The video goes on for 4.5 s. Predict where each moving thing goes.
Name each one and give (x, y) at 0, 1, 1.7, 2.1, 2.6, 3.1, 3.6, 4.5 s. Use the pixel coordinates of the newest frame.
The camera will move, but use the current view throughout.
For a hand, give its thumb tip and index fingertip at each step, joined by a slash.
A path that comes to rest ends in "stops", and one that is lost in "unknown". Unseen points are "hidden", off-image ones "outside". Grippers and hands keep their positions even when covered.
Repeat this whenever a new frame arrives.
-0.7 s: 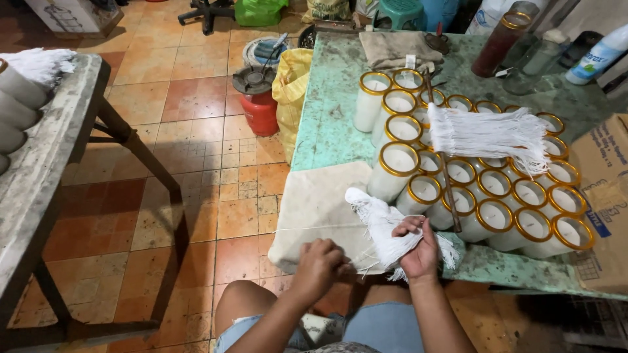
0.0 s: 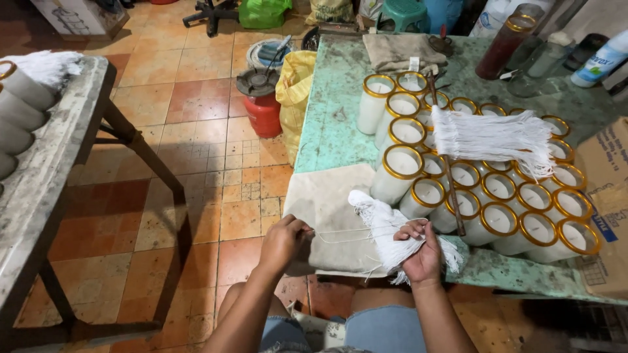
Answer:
bunch of white wick strings: (398, 249) (381, 238) (363, 267) (401, 247) (401, 244) (384, 258) (445, 248) (389, 224)
single white wick string: (341, 235) (359, 236) (361, 233) (362, 232) (365, 234) (369, 239) hidden hidden
left hand: (308, 236)/(307, 234) (358, 236)/(359, 229) (360, 239)/(361, 239) (357, 233)/(359, 229) (362, 237)/(362, 237) (367, 239)/(369, 236) (349, 224)/(351, 227) (206, 177)/(206, 179)
right hand: (429, 221)/(426, 223) (357, 236)/(355, 233) (354, 238)/(351, 226) (370, 236)/(372, 225) (377, 239)/(370, 236) (392, 243)/(374, 215) (511, 210)/(510, 190) (372, 217)/(380, 200)

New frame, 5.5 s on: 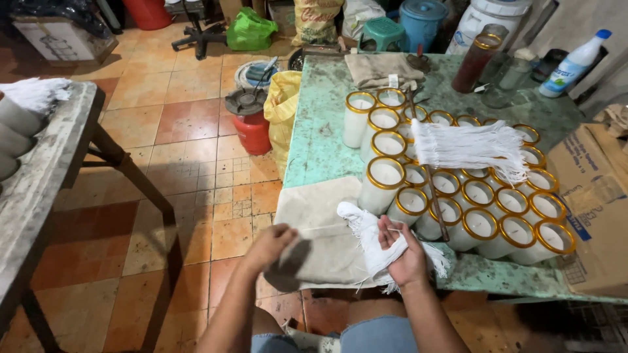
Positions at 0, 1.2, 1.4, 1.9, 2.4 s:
single white wick string: (324, 228) (322, 232) (327, 233) (308, 230) (341, 244)
left hand: (296, 233)/(297, 237) (289, 234)/(290, 232) (296, 231)/(298, 230) (264, 232)/(263, 232) (340, 247)/(342, 241)
right hand: (404, 223)/(395, 224) (409, 228)/(405, 225) (409, 229)/(404, 224) (392, 229)/(392, 228) (345, 244)/(341, 242)

